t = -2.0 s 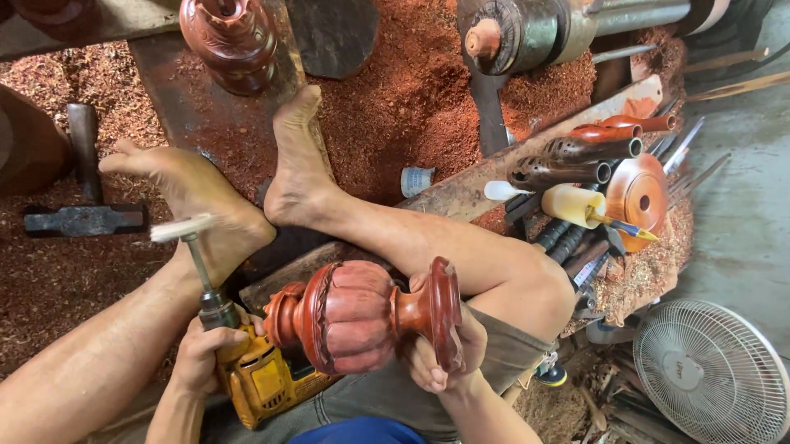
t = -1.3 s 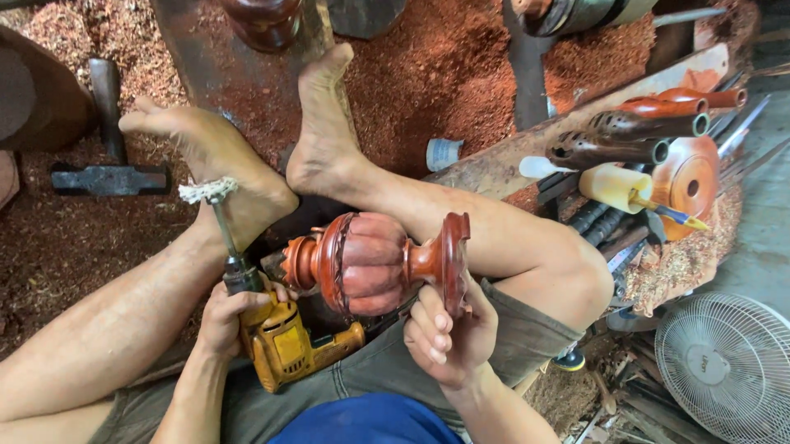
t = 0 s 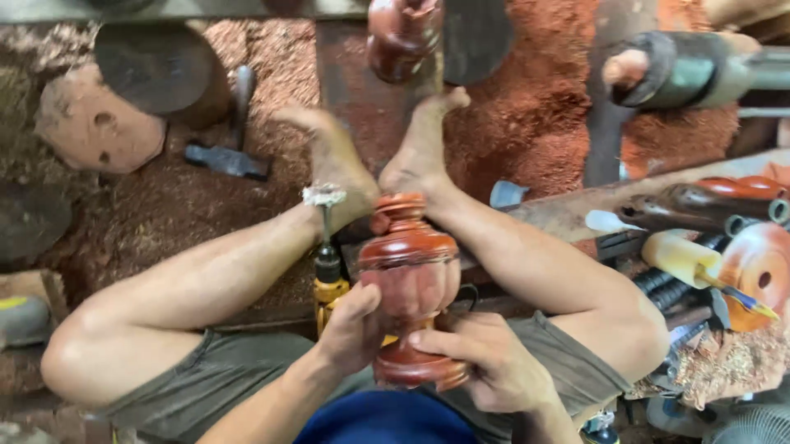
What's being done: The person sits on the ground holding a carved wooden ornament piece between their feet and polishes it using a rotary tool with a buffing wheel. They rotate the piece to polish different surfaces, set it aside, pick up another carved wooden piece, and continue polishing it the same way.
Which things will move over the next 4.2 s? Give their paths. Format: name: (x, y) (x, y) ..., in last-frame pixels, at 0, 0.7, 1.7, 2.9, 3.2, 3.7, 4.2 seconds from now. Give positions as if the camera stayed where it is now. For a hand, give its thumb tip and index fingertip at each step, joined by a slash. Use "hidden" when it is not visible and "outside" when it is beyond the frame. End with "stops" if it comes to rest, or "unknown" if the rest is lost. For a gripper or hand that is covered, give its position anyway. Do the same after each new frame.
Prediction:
dark red carved wooden lamp base: (410, 281) (395, 262) (400, 300) (396, 271) (389, 174) (355, 145) (348, 146)
orange pierced wooden lamp chimney: (734, 189) (734, 189) (734, 189) (734, 189) (734, 189) (734, 189) (760, 215)
left hand: (369, 290)/(412, 273) (364, 291)/(398, 231) (395, 344)/(384, 242) (409, 322)/(373, 240) (409, 227)/(369, 140) (368, 179)/(335, 117) (333, 116)/(341, 117)
right hand: (432, 378)/(415, 342) (426, 366)/(420, 312) (417, 352)/(436, 252) (430, 335)/(425, 228) (409, 205)/(412, 138) outside (679, 171)/(679, 159)

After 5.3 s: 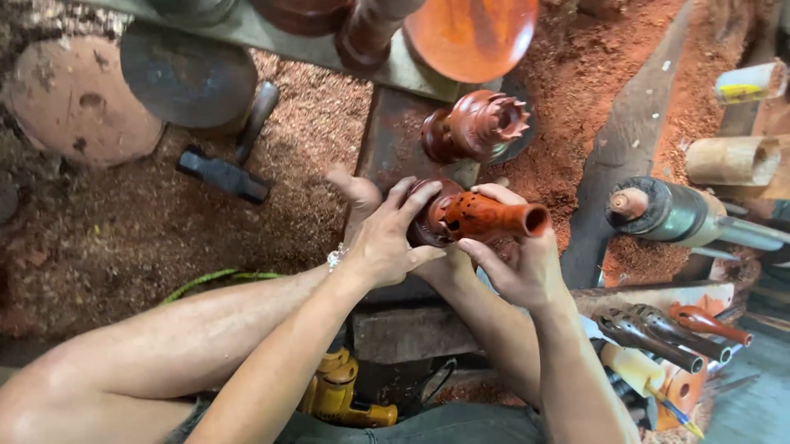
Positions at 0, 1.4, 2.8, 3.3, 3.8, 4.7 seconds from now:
dark red carved wooden lamp base: (434, 213) (431, 219) (380, 360) (318, 379) (359, 386) (471, 168)
orange pierced wooden lamp chimney: (488, 217) (494, 228) (301, 383) (176, 325) (355, 308) (599, 126)
left hand: (438, 258)/(434, 182) (486, 242)/(481, 205) outside/(397, 370) outside/(415, 428) outside/(359, 442) (590, 299)/(544, 178)
right hand: (461, 248)/(479, 193) (429, 271)/(479, 226) (490, 401)/(485, 310) (538, 257)/(469, 207) (521, 296)/(472, 251) (468, 404)/(481, 352)

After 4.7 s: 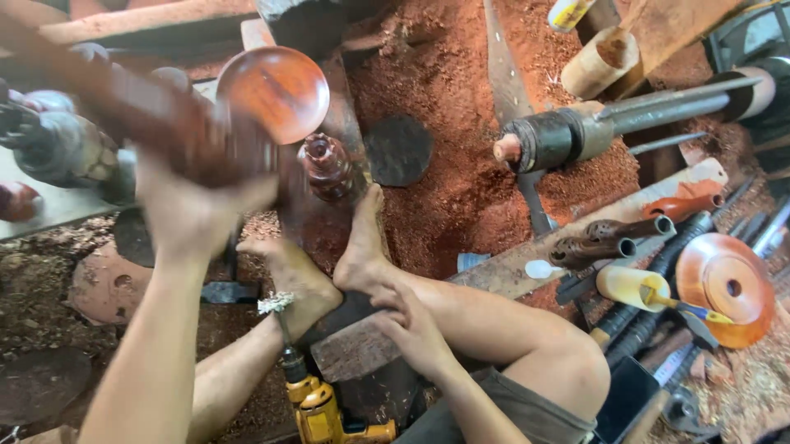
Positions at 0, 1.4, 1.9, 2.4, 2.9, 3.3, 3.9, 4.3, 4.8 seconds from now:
yellow drill with buffing wheel: (316, 413) (316, 413) (316, 413) (316, 413) (321, 392) (331, 390) (390, 377) (399, 392) (384, 379)
dark red carved wooden lamp base: (228, 154) (271, 77) (271, 77) (271, 77) hidden hidden hidden hidden hidden
orange-brown carved wooden lamp base: (327, 168) (327, 168) (338, 174) (321, 233) (298, 229) stops
orange pierced wooden lamp chimney: (105, 92) (245, 10) (245, 10) hidden hidden hidden hidden hidden hidden
left hand: (254, 171)/(197, 129) (342, 123)/(270, 81) (356, 190)/(314, 150) (348, 249)/(303, 213) (301, 339)/(267, 329) (313, 350)/(295, 346) (356, 323)/(351, 312) (355, 333)/(351, 322) (350, 322)/(348, 311)
right hand: (376, 322)/(382, 282) (348, 343)/(350, 310) (355, 328)/(358, 300) (384, 289)/(384, 268) (331, 369)/(337, 336) (332, 417)/(331, 350) (387, 400)/(392, 343) (416, 418)/(400, 351) (403, 413)/(388, 343)

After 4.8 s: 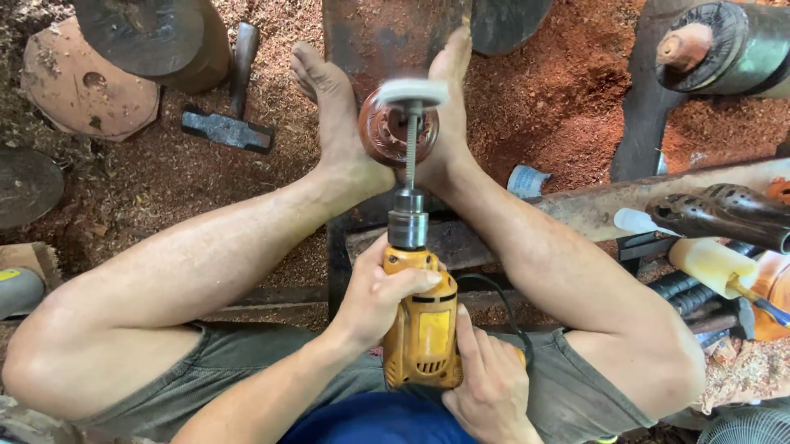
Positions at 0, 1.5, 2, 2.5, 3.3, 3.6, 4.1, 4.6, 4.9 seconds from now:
yellow drill with buffing wheel: (420, 318) (344, 344) (429, 329) (431, 346) (320, 338) (321, 328) (313, 323) (325, 320) (320, 325)
orange-brown carved wooden lamp base: (397, 126) (391, 106) (384, 112) (384, 112) (367, 98) (406, 49) (372, 78) (377, 66) (374, 72)
left hand: (430, 276)/(426, 256) (329, 323)/(330, 292) (432, 288)/(424, 262) (431, 303)/(426, 281) (295, 319)/(297, 291) (301, 309)/(302, 280) (299, 295)/(305, 270) (316, 295)/(319, 271) (313, 303)/(316, 278)
right hand: (454, 383)/(464, 308) (425, 99)/(411, 78) (429, 377)/(466, 312) (465, 400)/(476, 330) (358, 120)/(396, 36) outside (313, 50)/(333, 25) (405, 142)/(428, 67) (435, 105)/(420, 53)

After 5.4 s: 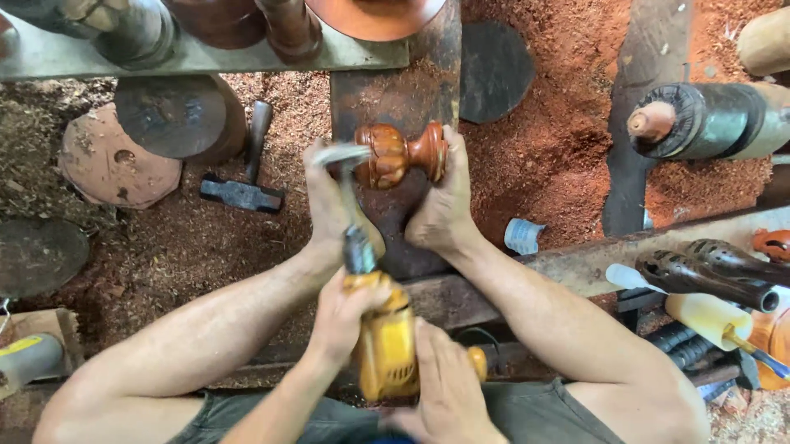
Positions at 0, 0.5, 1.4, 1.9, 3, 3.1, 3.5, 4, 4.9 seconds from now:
yellow drill with buffing wheel: (384, 339) (394, 318) (387, 323) (387, 314) (398, 314) (397, 301) (397, 308) (395, 301) (398, 287)
left hand: (383, 290)/(378, 279) (401, 275)/(395, 264) (396, 282)/(392, 270) (397, 269)/(389, 260) (412, 271)/(405, 260) (410, 259)/(403, 248) (411, 268)/(403, 257) (410, 263)/(403, 253) (412, 241)/(404, 233)
right hand: (391, 405)/(415, 313) (422, 364)/(430, 304) (418, 365)/(424, 310) (416, 359)/(426, 298) (420, 357)/(436, 301) (420, 346)/(435, 290) (417, 355)/(435, 298) (415, 352)/(432, 295) (417, 336)/(436, 274)

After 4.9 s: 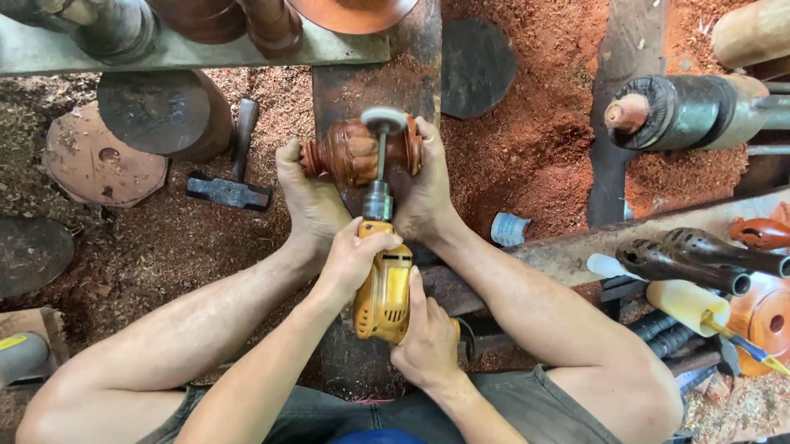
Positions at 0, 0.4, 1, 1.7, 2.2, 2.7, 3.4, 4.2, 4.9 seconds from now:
yellow drill with buffing wheel: (383, 284) (387, 310) (371, 306) (386, 284) (372, 307) (388, 306) (372, 315) (363, 329) (310, 376)
left hand: (394, 238)/(387, 230) (400, 266)/(393, 255) (379, 256)/(373, 250) (394, 238)/(389, 230) (375, 260)/(369, 252) (399, 263)/(395, 252) (377, 272)/(373, 263) (365, 289)/(361, 271) (304, 355)/(307, 329)
right hand: (404, 332)/(419, 269) (407, 355)/(424, 295) (402, 344)/(408, 282) (409, 330)/(421, 266) (403, 347)/(406, 284) (412, 349)/(425, 290) (400, 353)/(407, 296) (393, 360)/(402, 291) (392, 165)/(373, 131)

